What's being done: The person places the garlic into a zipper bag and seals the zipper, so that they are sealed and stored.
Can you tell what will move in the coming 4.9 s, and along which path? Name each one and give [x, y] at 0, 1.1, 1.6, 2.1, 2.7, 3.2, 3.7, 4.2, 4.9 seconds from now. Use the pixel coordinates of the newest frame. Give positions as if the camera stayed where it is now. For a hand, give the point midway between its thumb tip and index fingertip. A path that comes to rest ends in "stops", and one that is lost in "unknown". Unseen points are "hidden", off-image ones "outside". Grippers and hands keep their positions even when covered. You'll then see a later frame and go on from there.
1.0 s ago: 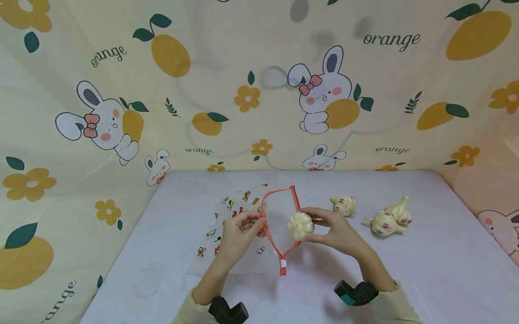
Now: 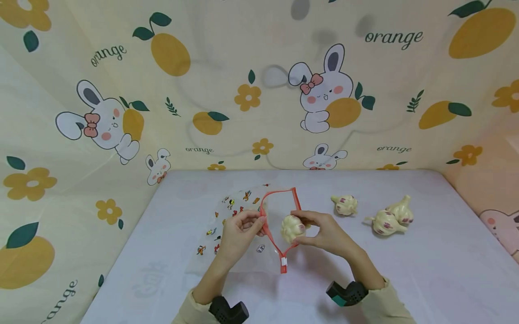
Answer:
right hand: [297, 228] [310, 223] [317, 215] [336, 203] [353, 198] [353, 200] [350, 202] [350, 202] [345, 202]

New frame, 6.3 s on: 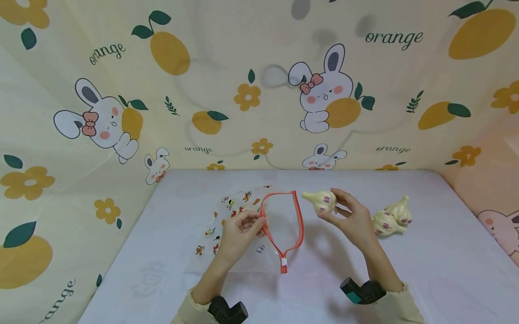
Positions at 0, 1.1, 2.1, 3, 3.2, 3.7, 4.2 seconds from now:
garlic bulb: [324, 202] [315, 207] [301, 216] [285, 227] [281, 230] stops
right hand: [329, 202] [320, 208] [307, 217] [292, 228] [289, 230] stops

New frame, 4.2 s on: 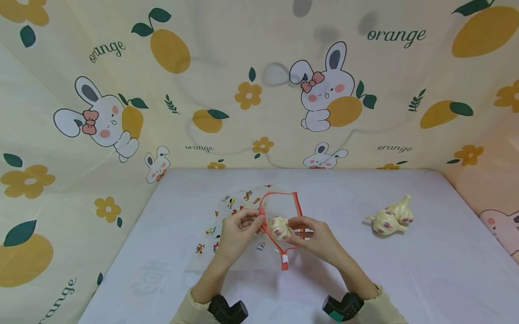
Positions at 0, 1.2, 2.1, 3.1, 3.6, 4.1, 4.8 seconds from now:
right hand: [291, 232] [318, 218] [356, 213] [385, 214] [390, 215] [390, 216] [382, 220]

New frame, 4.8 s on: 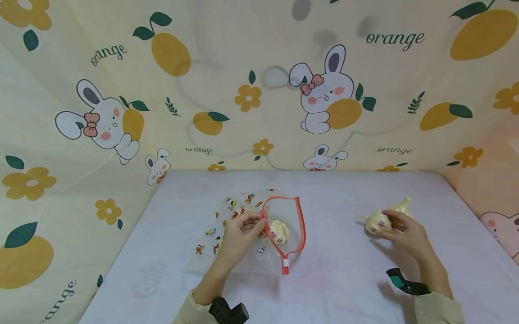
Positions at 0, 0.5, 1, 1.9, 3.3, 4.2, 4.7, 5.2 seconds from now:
garlic bulb: [378, 224] [375, 223] [374, 220] [359, 217] [341, 217] [327, 219] [317, 223] [299, 233]
right hand: [382, 222] [379, 222] [379, 219] [366, 216] [347, 217] [333, 220] [324, 224] [307, 232]

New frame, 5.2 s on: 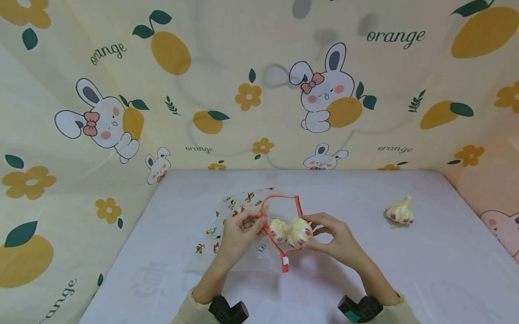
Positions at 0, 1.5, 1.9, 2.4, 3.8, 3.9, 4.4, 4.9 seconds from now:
garlic bulb: [299, 232] [271, 230] stops
right hand: [307, 231] [285, 231] [285, 232] [301, 223] [359, 202] [362, 201] [375, 201] [390, 200]

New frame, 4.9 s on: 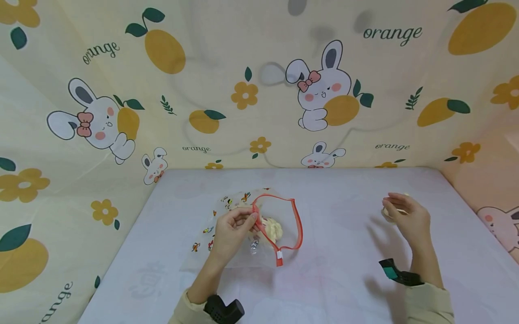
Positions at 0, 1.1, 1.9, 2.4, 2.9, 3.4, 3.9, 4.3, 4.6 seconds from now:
garlic bulb: [395, 211] [395, 211] [396, 208] [396, 208] [396, 207] [391, 202] [380, 199] [368, 197] [362, 197]
right hand: [388, 198] [414, 203] [408, 207] [404, 210] [404, 208] [397, 204] [388, 201] [374, 199] [368, 199]

